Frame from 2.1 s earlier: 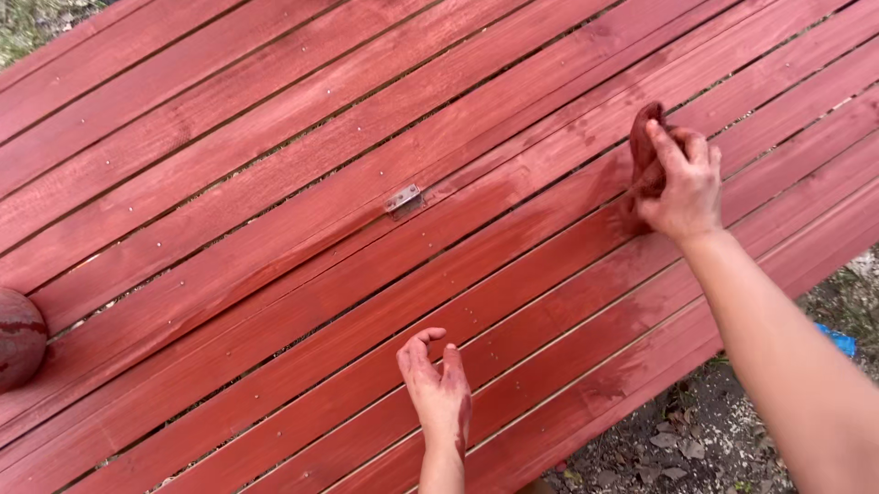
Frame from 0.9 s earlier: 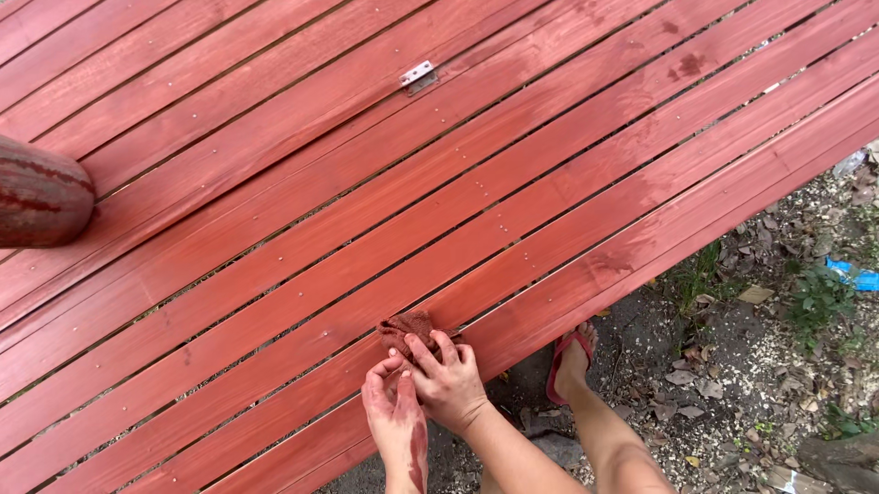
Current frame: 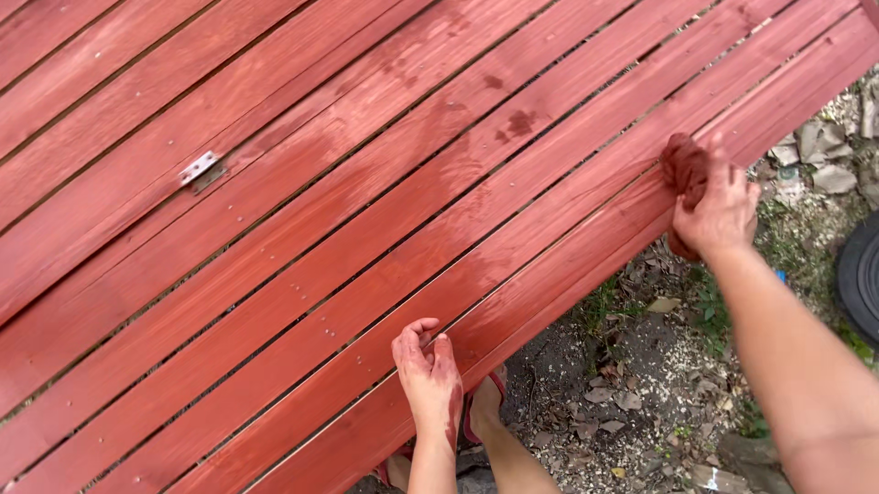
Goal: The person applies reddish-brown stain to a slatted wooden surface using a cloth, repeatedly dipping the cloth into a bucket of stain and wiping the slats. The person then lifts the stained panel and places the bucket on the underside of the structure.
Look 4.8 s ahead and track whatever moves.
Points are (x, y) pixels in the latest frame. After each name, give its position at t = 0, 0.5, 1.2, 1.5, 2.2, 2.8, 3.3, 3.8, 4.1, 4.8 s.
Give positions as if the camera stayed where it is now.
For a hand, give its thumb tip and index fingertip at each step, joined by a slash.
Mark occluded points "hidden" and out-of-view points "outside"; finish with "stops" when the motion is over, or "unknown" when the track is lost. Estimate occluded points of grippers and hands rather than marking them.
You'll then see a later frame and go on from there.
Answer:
reddish-brown stained cloth: (685, 176) (474, 356) (553, 319) (513, 297) (442, 379) (669, 229) (470, 392) (522, 356) (721, 171) (465, 330)
left hand: (441, 336)/(433, 323) (431, 348)/(425, 337) (490, 321)/(488, 312) (464, 333)/(457, 321) (378, 330)/(367, 314) (433, 328)/(425, 312) (406, 321)/(399, 306) (385, 345)/(379, 331) (432, 333)/(425, 319) (380, 332)/(373, 318)
right hand: (677, 200)/(700, 129) (477, 409)/(462, 350) (526, 338)/(602, 290) (491, 323)/(516, 272) (427, 403)/(428, 366) (658, 242)/(682, 195) (472, 403)/(474, 366) (532, 383)/(512, 346) (705, 196)/(744, 153) (450, 374)/(444, 325)

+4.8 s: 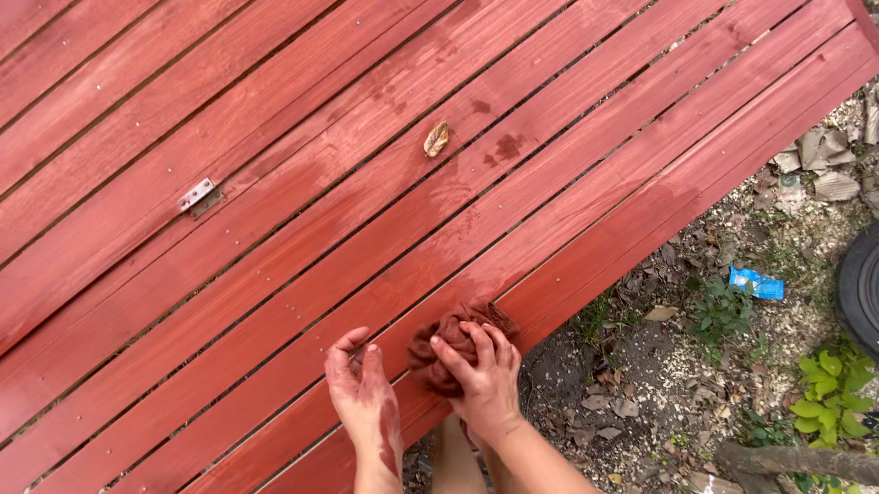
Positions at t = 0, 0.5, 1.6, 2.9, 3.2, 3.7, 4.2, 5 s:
reddish-brown stained cloth: (455, 344) (608, 175) (526, 254) (660, 183) (692, 132) (388, 332) (639, 110) (173, 470)
left hand: (373, 347)/(366, 333) (398, 319)/(393, 308) (434, 267)/(428, 259) (590, 205)/(592, 194) (435, 220)/(434, 214) (327, 285)/(321, 277) (389, 286)/(385, 278) (120, 488)/(104, 488)
right hand: (441, 386)/(434, 341) (609, 190)/(632, 143) (535, 273)/(522, 243) (658, 206)/(666, 160) (678, 140)/(732, 100) (385, 358)/(369, 321) (641, 124)/(653, 75) (191, 482)/(157, 444)

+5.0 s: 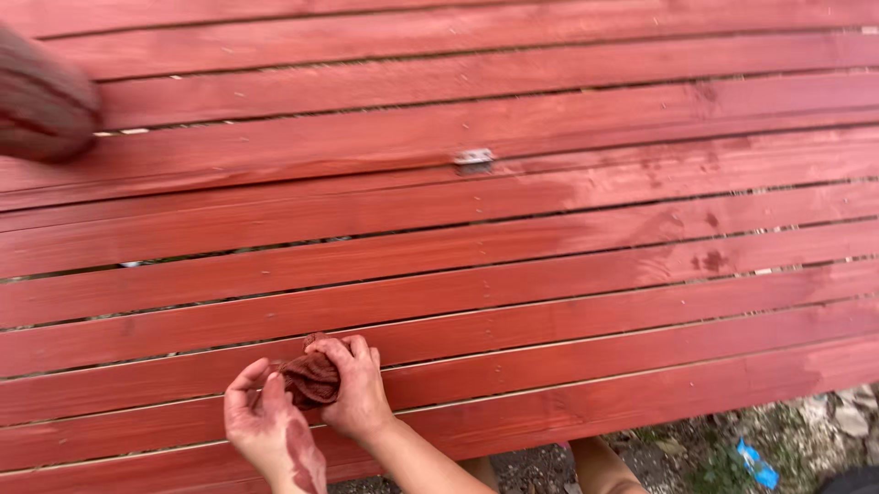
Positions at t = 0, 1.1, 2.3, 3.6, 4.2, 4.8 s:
reddish-brown stained cloth: (310, 377) (160, 142) (607, 208) (789, 266) (678, 281) (553, 286)
stain-covered plastic bucket: (41, 99) outside (732, 238) (789, 41) stops
left hand: (278, 371)/(265, 364) outside (627, 295)/(602, 218) (640, 190)/(603, 174) (577, 303)/(569, 288) (493, 336)/(478, 320)
right hand: (316, 396)/(311, 348) (156, 156)/(178, 115) (620, 267)/(581, 221) (810, 253)/(808, 235) (678, 300)/(698, 258) (561, 289)/(533, 272)

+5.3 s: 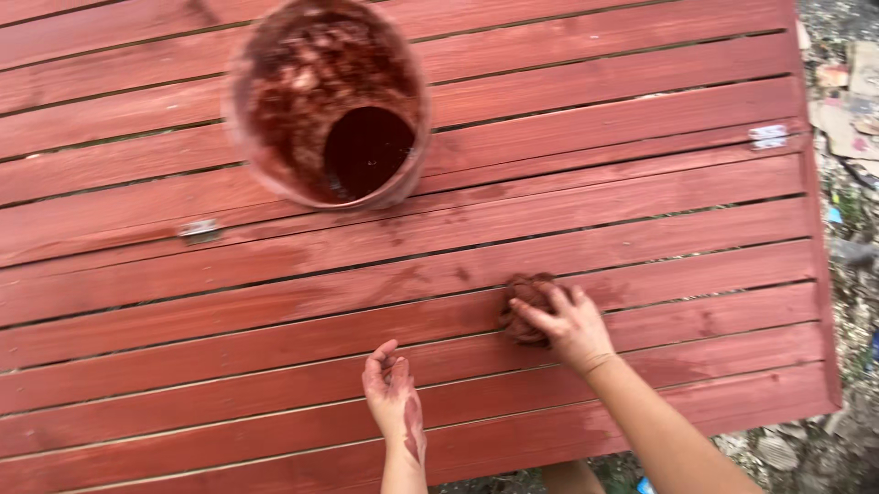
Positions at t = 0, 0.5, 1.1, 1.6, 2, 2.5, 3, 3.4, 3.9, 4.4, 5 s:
reddish-brown stained cloth: (530, 309) (702, 276) (359, 339) (751, 287) (455, 394) (598, 357) (790, 317) (548, 375) (501, 309) (320, 62) (373, 171)
stain-covered plastic bucket: (331, 107) (331, 107) (331, 107) (331, 107) (331, 107) (331, 107) (331, 107) (331, 107) (331, 107) (321, 110) (354, 170)
left hand: (403, 354)/(391, 338) (498, 337)/(491, 324) (330, 395)/(308, 385) (443, 352)/(430, 335) (410, 375)/(398, 357) (480, 347)/(475, 334) (543, 352)/(540, 338) (488, 349)/(480, 335) (450, 314)/(460, 297) (305, 164)/(260, 160) (356, 250)/(308, 225)
right hand: (550, 319)/(515, 299) (694, 305)/(692, 261) (371, 344)/(337, 319) (741, 310)/(763, 273) (449, 407)/(441, 377) (596, 358)/(583, 336) (773, 339)/(791, 304) (539, 398)/(536, 362) (486, 354)/(503, 269) (334, 113)/(316, 9) (400, 195)/(383, 147)

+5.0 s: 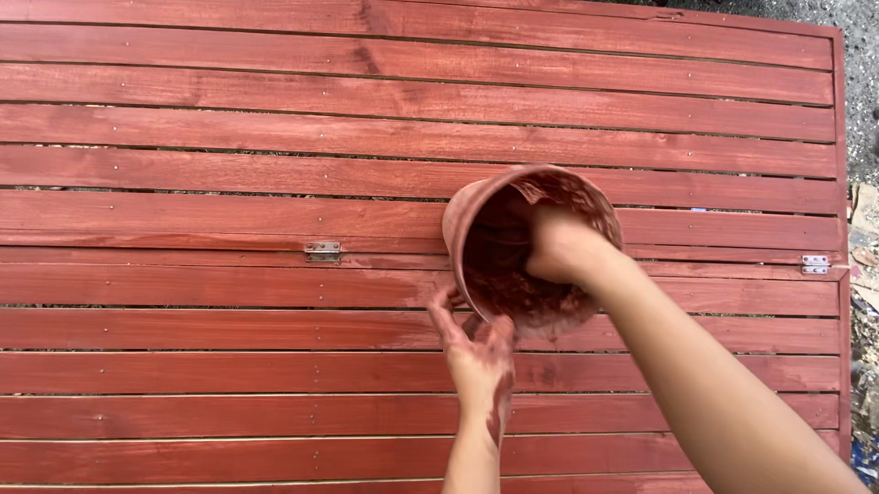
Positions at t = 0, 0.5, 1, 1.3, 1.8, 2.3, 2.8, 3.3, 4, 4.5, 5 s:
reddish-brown stained cloth: (505, 240) (631, 314) (658, 309) (529, 310) (550, 306) (378, 317) (531, 285) (293, 284) (502, 277) (696, 290) (744, 302)
stain-covered plastic bucket: (532, 251) (525, 143) (523, 156) stops
left hand: (508, 315)/(463, 284) (492, 200)/(453, 181) (407, 316)/(403, 303) (388, 360)/(386, 349) (372, 349)/(360, 339) (334, 369)/(322, 359) (339, 355)/(325, 347) (318, 378)/(306, 366) (488, 348)/(479, 335) (650, 347)/(642, 333) (630, 353)/(621, 339)
right hand: (530, 267)/(516, 220) (607, 326)/(630, 278) (659, 302)/(671, 284) (518, 318)/(537, 295) (545, 320)/(545, 286) (405, 324)/(382, 291) (535, 302)/(517, 261) (324, 293)/(304, 266) (521, 298)/(499, 265) (709, 308)/(700, 276) (743, 322)/(743, 292)

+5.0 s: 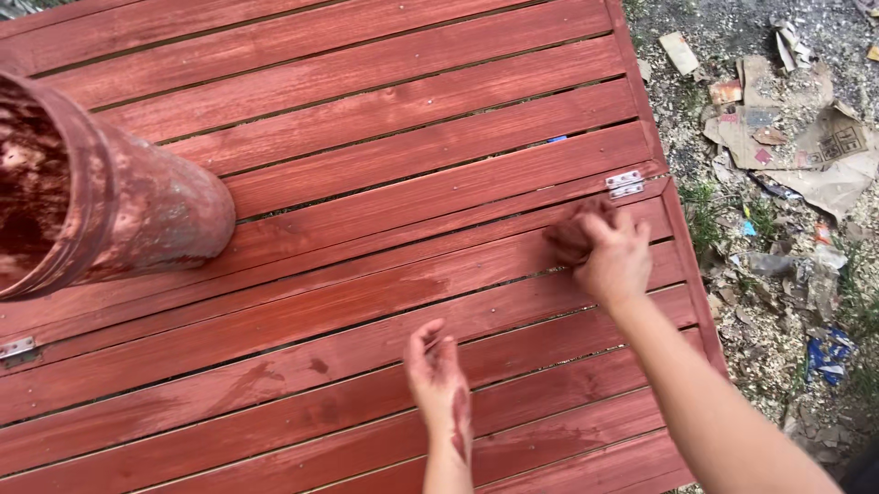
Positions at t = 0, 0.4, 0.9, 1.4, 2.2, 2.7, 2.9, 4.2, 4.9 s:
reddish-brown stained cloth: (577, 233) (286, 333) (483, 264) (626, 236) (466, 271) (691, 254) (495, 319) (458, 306) (145, 410)
left hand: (450, 334)/(438, 320) (299, 390)/(289, 379) (395, 343)/(386, 329) (405, 352)/(394, 338) (393, 346)/(379, 333) (472, 339)/(464, 323) (408, 353)/(394, 338) (303, 418)/(287, 409) (81, 492)/(66, 484)
right hand: (583, 255)/(571, 222) (307, 352)/(276, 307) (472, 281)/(477, 252) (586, 246)/(631, 218) (467, 297)/(464, 261) (664, 250)/(704, 231) (483, 345)/(491, 317) (447, 324)/(452, 297) (179, 435)/(127, 412)

